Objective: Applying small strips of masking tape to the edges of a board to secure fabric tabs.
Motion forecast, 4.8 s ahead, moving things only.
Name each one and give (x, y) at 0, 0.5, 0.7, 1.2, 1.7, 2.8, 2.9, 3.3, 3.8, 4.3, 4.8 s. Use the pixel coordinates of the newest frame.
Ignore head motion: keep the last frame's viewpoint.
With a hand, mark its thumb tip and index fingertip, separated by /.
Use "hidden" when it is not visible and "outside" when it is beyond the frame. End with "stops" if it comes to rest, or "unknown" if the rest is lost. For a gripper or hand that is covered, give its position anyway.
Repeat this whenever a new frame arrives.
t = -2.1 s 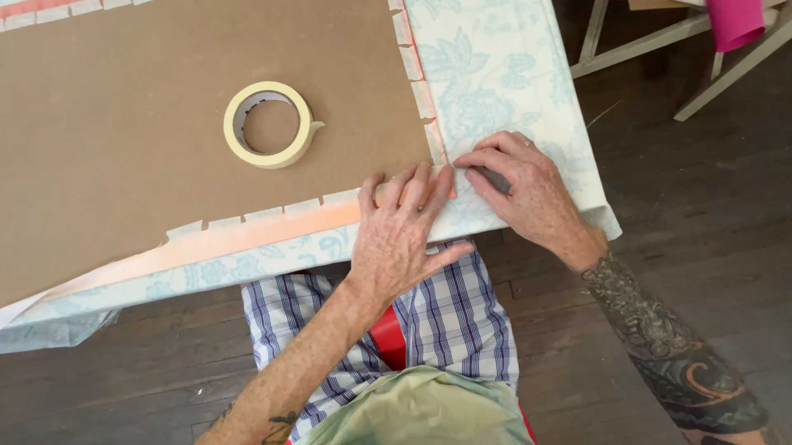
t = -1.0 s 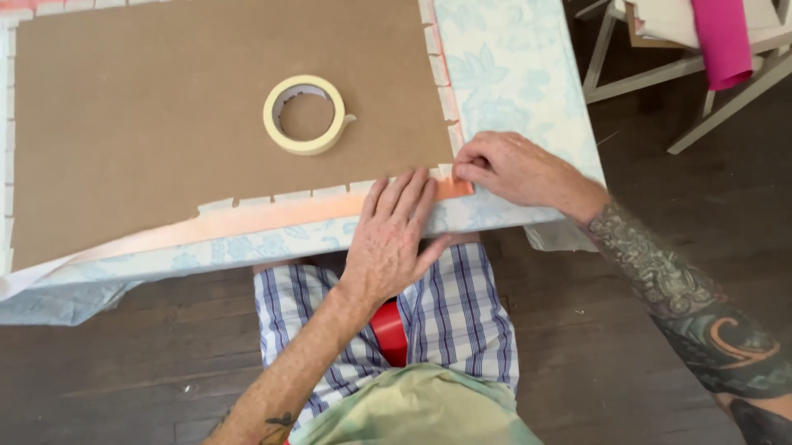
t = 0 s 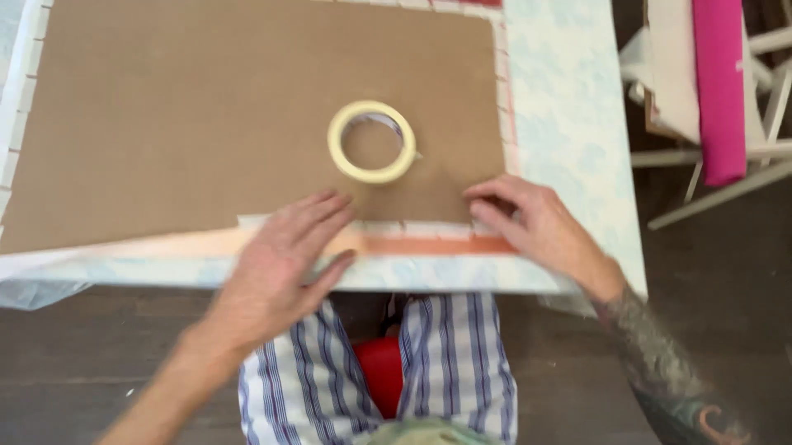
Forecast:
roll of masking tape: (371, 142) (356, 153) (331, 136) (97, 173) (102, 164) (130, 146) (118, 147) (100, 155) stops
small strip of masking tape: hidden hidden hidden (182, 181) (202, 190) (227, 220) (231, 219) (218, 212) (214, 226) (201, 230) (203, 232)
left hand: (355, 262)/(357, 210) (344, 184)/(365, 175) (341, 182)/(354, 164) (141, 207)/(168, 171) (176, 190)/(184, 194) (195, 178)/(205, 141) (181, 180)/(171, 139) (170, 243)/(176, 222) (164, 238)/(168, 233) (163, 242)/(160, 223) (161, 240)/(160, 223)
right hand: (475, 210)/(464, 195) (403, 189)/(408, 164) (379, 165)/(381, 141) (185, 186)/(187, 156) (178, 197)/(186, 180) (214, 232)/(215, 210) (220, 233)/(222, 210) (218, 224)/(222, 212) (207, 235)/(208, 198) (201, 237)/(209, 217) (201, 236)/(210, 217)

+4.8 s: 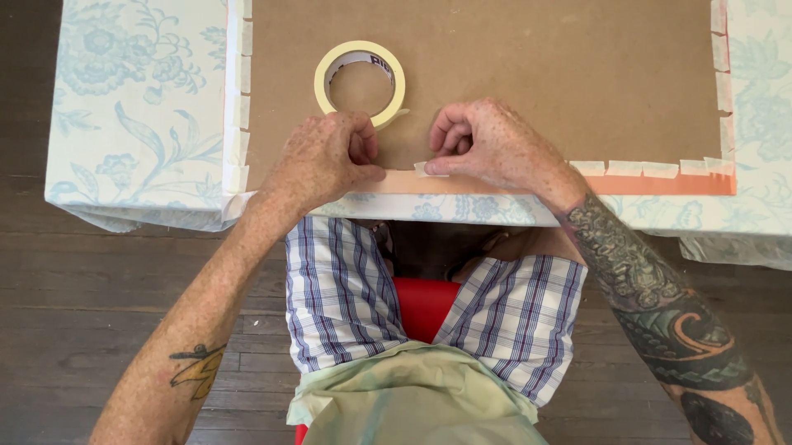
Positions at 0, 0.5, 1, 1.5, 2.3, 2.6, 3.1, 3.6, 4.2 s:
left hand: (378, 176)/(374, 159) (380, 176)/(375, 159) (381, 179)/(379, 163) (403, 182)/(404, 176) (416, 172)/(418, 168) (415, 173)/(416, 166) (415, 166)/(405, 175) (400, 165)/(382, 177) (398, 166)/(388, 158)
right hand: (430, 173)/(434, 154) (424, 175)/(432, 155) (447, 176)/(453, 152) (441, 176)/(435, 159) (438, 173)/(443, 168) (437, 175)/(448, 167) (431, 174)/(446, 166) stops

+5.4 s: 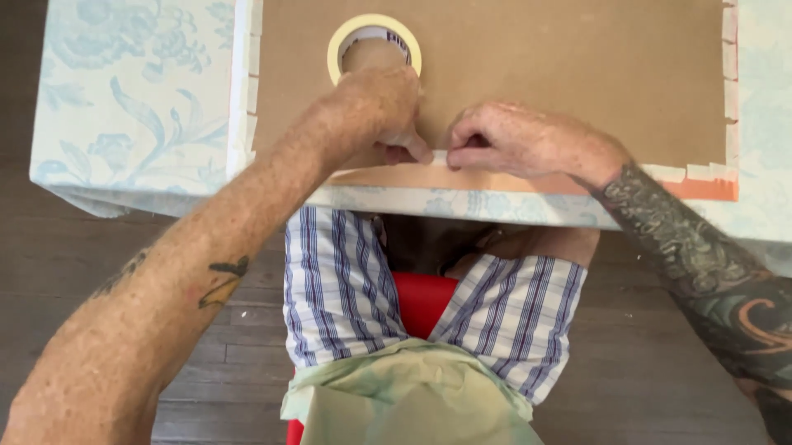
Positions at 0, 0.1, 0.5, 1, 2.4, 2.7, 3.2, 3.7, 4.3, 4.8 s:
roll of masking tape: (374, 54) (374, 54) (374, 54) (374, 54) (365, 69) (371, 71) (346, 43) (351, 60) stops
small strip of masking tape: hidden hidden hidden hidden (433, 102) (452, 107) (441, 84) (453, 142) (414, 156) (403, 159)
orange and white fabric edge: (452, 178) (450, 180) (442, 178) (442, 177) (438, 172) (438, 172) (438, 172) (438, 172) (422, 178) (413, 179)
left hand: (422, 168)/(396, 161) (409, 166)/(392, 162) (415, 160)/(402, 132) (385, 156)/(373, 135) (400, 107)/(419, 80) (422, 105)/(423, 103) (410, 60)/(407, 62) (378, 156)/(372, 126) (372, 168)/(373, 163) (373, 168)/(364, 155)
right hand: (447, 163)/(458, 171) (451, 165)/(467, 173) (439, 155)/(448, 162) (423, 150)/(440, 162) (445, 110)/(457, 73) (429, 116)/(441, 91) (433, 78)/(435, 71) (438, 158)/(447, 95) (418, 164)/(412, 127) (400, 156)/(413, 144)

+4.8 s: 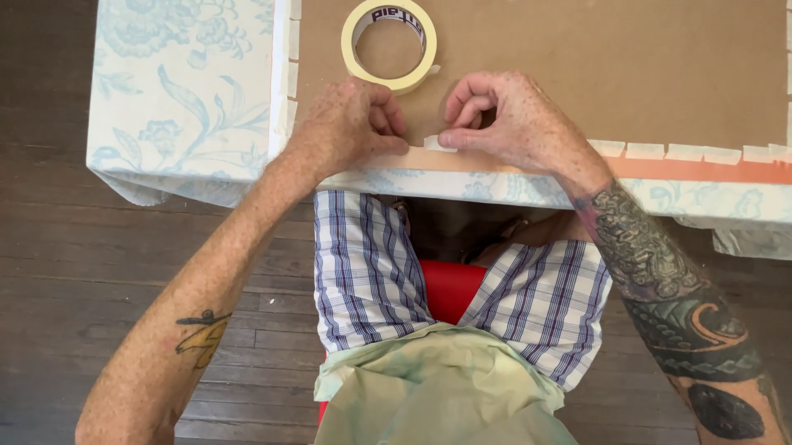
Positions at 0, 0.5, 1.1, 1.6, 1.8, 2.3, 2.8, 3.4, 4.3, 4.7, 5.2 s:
orange and white fabric edge: (452, 162) (450, 164) (432, 162) (424, 161) (436, 162) (448, 163) (453, 164) (470, 160) (463, 164) (459, 165) (451, 163)
left hand: (406, 154)/(398, 141) (401, 155)/(397, 141) (401, 155)/(397, 142) (401, 156)/(403, 139) (403, 155)/(403, 139) (405, 155)/(414, 146) (430, 156)/(426, 146) (430, 148)/(415, 152) (424, 150)/(414, 156) (416, 151)/(395, 140) (423, 154)/(397, 144)
right hand: (435, 141)/(449, 129) (435, 150)/(455, 133) (437, 147)/(450, 134) (424, 152)/(439, 131) (441, 154)/(455, 125) (454, 155)/(453, 125) (453, 154)/(448, 139) (443, 153)/(457, 147) (435, 151)/(456, 145) (435, 153)/(448, 147) (439, 152)/(456, 128)

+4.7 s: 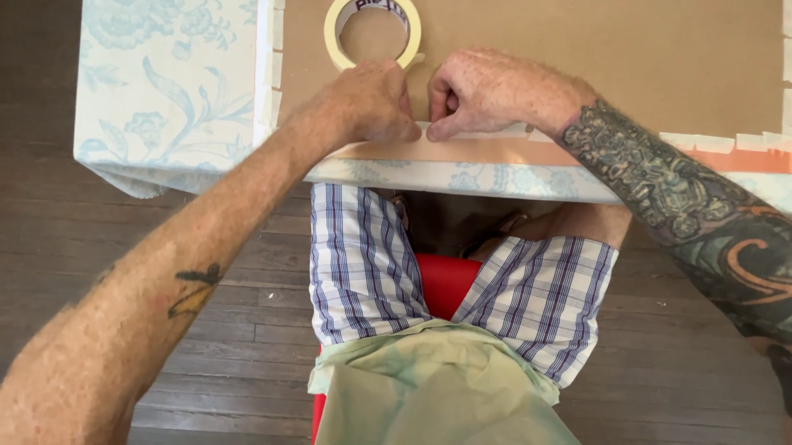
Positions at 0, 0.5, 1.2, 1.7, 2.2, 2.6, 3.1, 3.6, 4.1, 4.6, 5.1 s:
roll of masking tape: (372, 31) (372, 31) (372, 31) (372, 31) (372, 31) (372, 31) (372, 31) (372, 31) (375, 27) (370, 14) (391, 4)
small strip of masking tape: hidden hidden hidden hidden hidden hidden hidden hidden hidden (445, 52) (414, 70)
orange and white fabric edge: (452, 151) (443, 150) (452, 148) (445, 149) (429, 149) (426, 149) (421, 149) (426, 146) (430, 134) stops
left hand: (409, 138)/(386, 125) (416, 141)/(390, 130) (411, 134)/(387, 143) (407, 139)/(386, 135) (394, 138)/(381, 137) (355, 128)/(338, 127) (357, 158)/(334, 133) (342, 156)/(340, 125) (392, 85)/(402, 57) (418, 55)/(421, 52) (395, 41)/(406, 35)
right hand: (428, 139)/(441, 133) (433, 138)/(450, 113) (453, 113)/(462, 131) (443, 124)/(464, 137) (414, 129)/(442, 136) (406, 124)/(426, 132) (392, 133)/(411, 138) (442, 127)/(455, 128) (414, 62)/(425, 29) (422, 62)/(429, 38) (394, 71)/(398, 63)

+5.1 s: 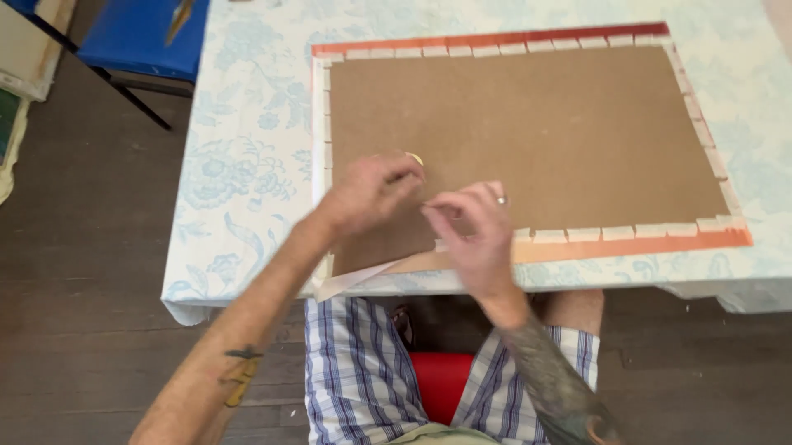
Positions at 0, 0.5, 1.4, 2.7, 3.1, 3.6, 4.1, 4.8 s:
roll of masking tape: (412, 161) (396, 179) stops
small strip of masking tape: (439, 209) (488, 248) (430, 242) (316, 224) (338, 226) (439, 242) (418, 249) (413, 250)
orange and white fabric edge: (445, 261) (459, 263) (414, 263) (422, 264) (453, 260) (447, 262) (443, 264) (436, 265)
left hand: (419, 186)/(426, 181) (350, 311)/(354, 246) (319, 270)/(315, 245) (331, 278)/(321, 240) (327, 267)/(321, 239) (322, 263)/(318, 245) (320, 263)/(322, 250) (319, 258)/(321, 253)
right hand: (425, 210)/(427, 206) (471, 263)/(472, 202) (432, 261)/(438, 197) (334, 263)/(328, 192) (342, 265)/(340, 196) (441, 251)/(440, 238) (423, 255)/(421, 222) (416, 252)/(421, 229)

